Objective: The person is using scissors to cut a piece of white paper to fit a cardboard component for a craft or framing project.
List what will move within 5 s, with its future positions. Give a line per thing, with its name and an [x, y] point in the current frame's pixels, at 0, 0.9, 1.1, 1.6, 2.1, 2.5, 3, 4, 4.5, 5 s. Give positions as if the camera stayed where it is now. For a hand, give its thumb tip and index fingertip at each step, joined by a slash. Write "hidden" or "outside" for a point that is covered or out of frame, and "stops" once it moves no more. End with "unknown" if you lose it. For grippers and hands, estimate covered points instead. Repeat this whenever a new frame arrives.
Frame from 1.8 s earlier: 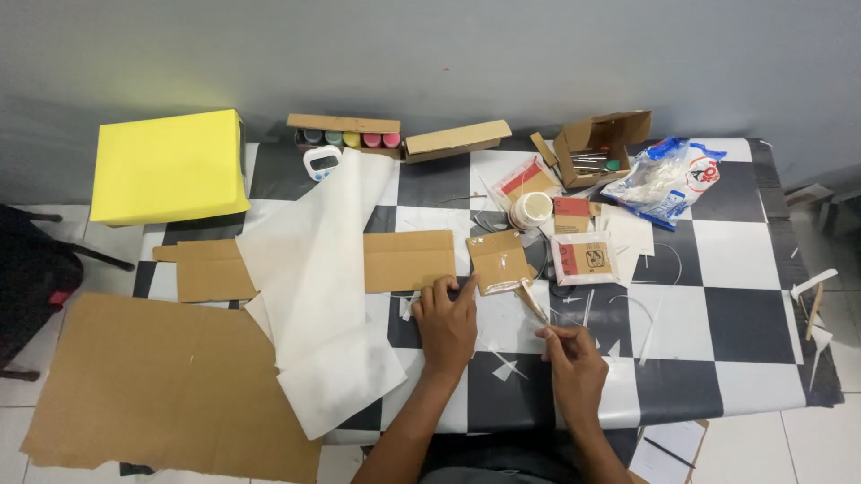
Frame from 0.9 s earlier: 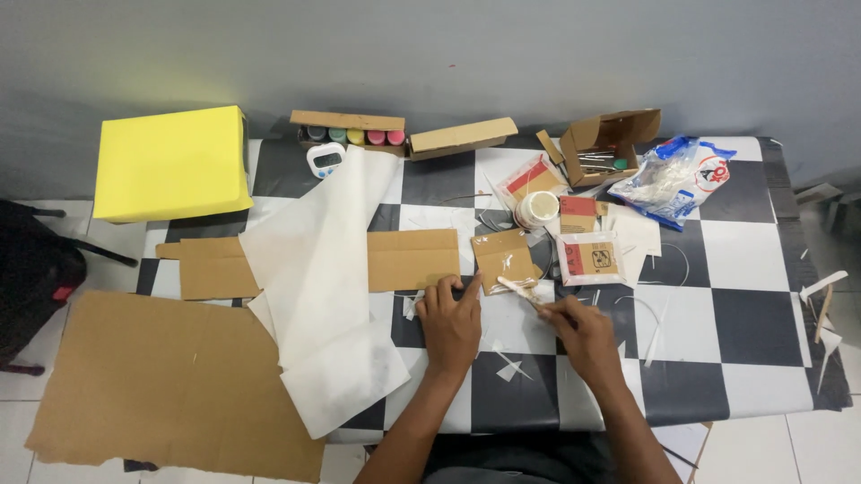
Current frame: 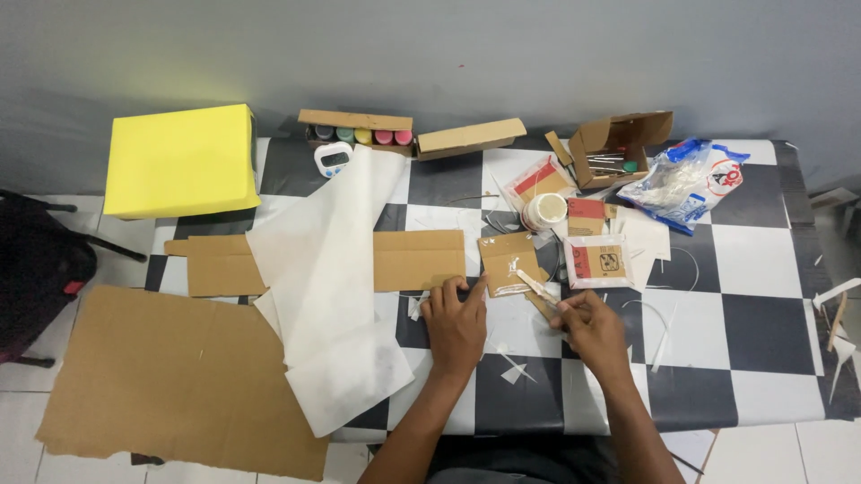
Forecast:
wooden glue stick: [538, 288] [535, 295] [553, 282] [549, 301] [529, 294] [522, 310] [541, 309] [559, 200] [557, 196] [551, 203]
right hand: [560, 306]/[560, 307] [557, 332]/[560, 339] [571, 312]/[574, 327] [570, 334]/[574, 344] [542, 326]/[550, 338] [542, 337]/[545, 341] [561, 340]/[559, 340] [562, 198]/[569, 203] [565, 188]/[565, 192] [555, 200]/[556, 199]

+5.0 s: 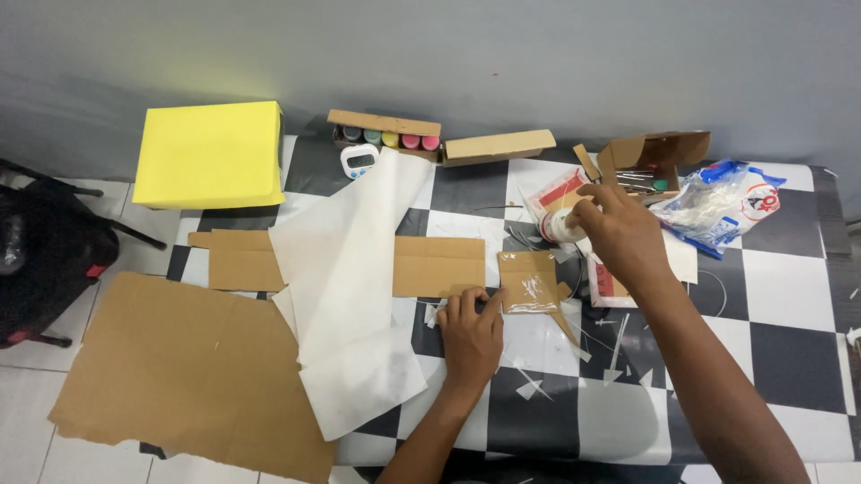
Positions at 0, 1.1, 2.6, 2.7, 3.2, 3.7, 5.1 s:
wooden glue stick: [572, 219] [570, 209] [572, 204] [571, 207] [579, 206] [612, 230] [563, 263]
right hand: [576, 216]/[577, 215] [578, 207]/[584, 208] [590, 203]/[585, 204] [587, 209]/[578, 209] [596, 201]/[596, 197] [662, 216]/[658, 225] [591, 276]/[590, 268]

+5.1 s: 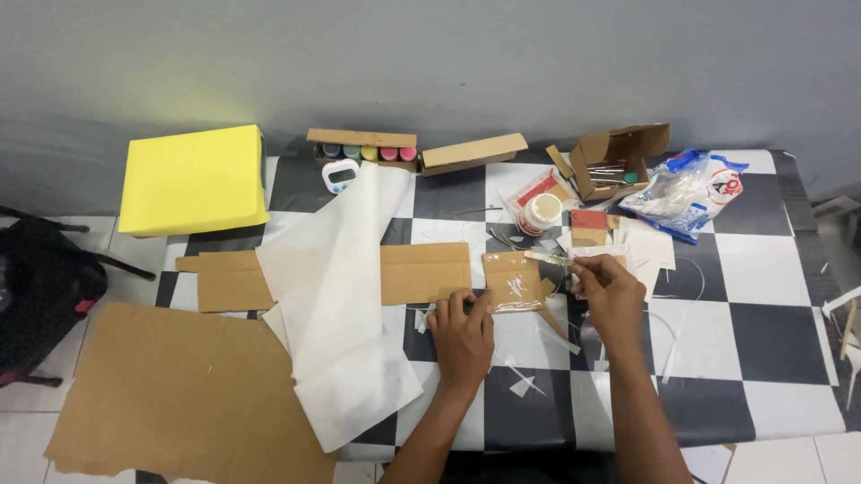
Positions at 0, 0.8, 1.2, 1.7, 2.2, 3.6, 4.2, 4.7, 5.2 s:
wooden glue stick: [550, 259] [528, 262] [550, 264] [544, 291] [550, 283] [544, 311] [591, 209] [555, 205] [558, 210]
left hand: [485, 308]/[490, 292] [486, 307]/[491, 293] [484, 308]/[491, 294] [485, 308]/[491, 294] [485, 310]/[492, 293] [487, 309]/[495, 292] [489, 301]/[495, 290] [557, 239]/[544, 195] [554, 244]/[544, 201]
right hand: [578, 270]/[576, 262] [552, 272]/[552, 265] [576, 276]/[575, 268] [571, 298]/[571, 291] [577, 295]/[576, 286] [551, 351]/[550, 335] [620, 222]/[619, 217] [566, 206]/[559, 212] [576, 204]/[568, 211]

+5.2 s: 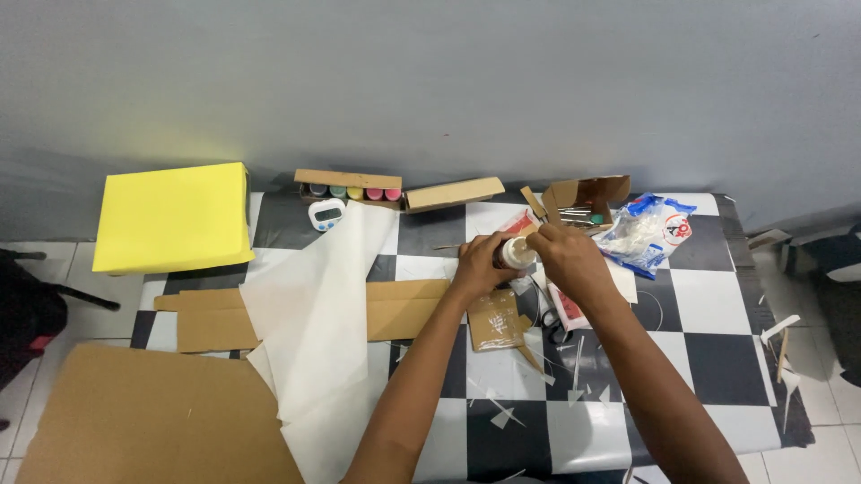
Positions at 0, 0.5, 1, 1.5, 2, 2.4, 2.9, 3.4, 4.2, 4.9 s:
wooden glue stick: [526, 249] [528, 247] [576, 283] [510, 307] [513, 309] [517, 312] [522, 312] [518, 319] [515, 312] [490, 319]
left hand: [524, 278]/[514, 238] [523, 276]/[513, 238] [495, 274]/[502, 233] [466, 349]/[478, 335] stops
right hand: [542, 244]/[535, 249] [538, 241]/[535, 242] [610, 288]/[603, 281] [534, 326]/[532, 317] [538, 331]/[534, 323] [542, 333]/[539, 326] [541, 333]/[539, 327] [531, 340]/[528, 333] [535, 336]/[533, 329] [508, 340]/[508, 331]

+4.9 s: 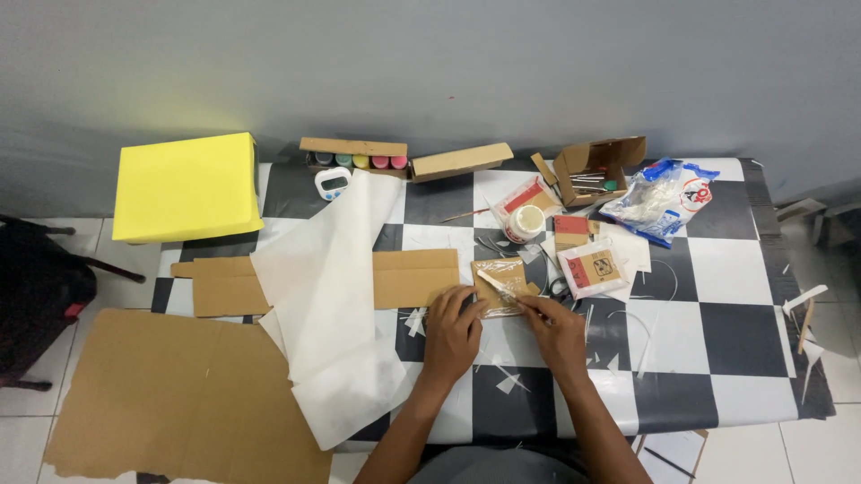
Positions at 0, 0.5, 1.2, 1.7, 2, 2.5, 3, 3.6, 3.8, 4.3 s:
wooden glue stick: [499, 285] [499, 287] [534, 305] [509, 309] [510, 304] [508, 316] [507, 315] [510, 321] [507, 323] [552, 220]
left hand: [475, 314]/[487, 302] [474, 313]/[485, 302] [467, 313]/[479, 288] [460, 313]/[469, 272] [460, 310]/[471, 272] [458, 309]/[471, 273] [463, 310]/[472, 276] [459, 316]/[473, 281] [461, 316]/[477, 285] [492, 277]/[489, 252]
right hand: [517, 306]/[517, 297] [522, 305]/[518, 295] [561, 327]/[560, 318] [538, 326]/[531, 316] [540, 323]/[535, 314] [537, 334]/[532, 325] [532, 339]/[528, 331] [533, 342]/[527, 341] [532, 341]/[525, 341] [570, 227]/[571, 223]

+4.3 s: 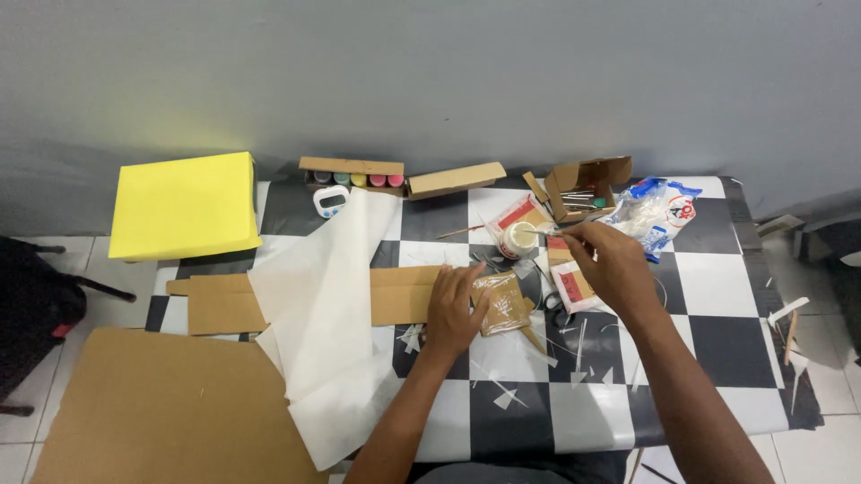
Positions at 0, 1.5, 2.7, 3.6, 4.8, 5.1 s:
wooden glue stick: [545, 234] [526, 227] [501, 298] [499, 309] [500, 309] [508, 336]
left hand: [487, 290]/[485, 265] [522, 262]/[515, 222] [471, 318]/[469, 300] [482, 321]/[470, 290] [478, 319]/[471, 291] [475, 317]/[471, 288]
right hand: [562, 241]/[563, 236] [534, 220]/[533, 222] [529, 311]/[527, 301] [523, 331]/[521, 322] [523, 324]/[520, 324] [532, 350]/[529, 352]

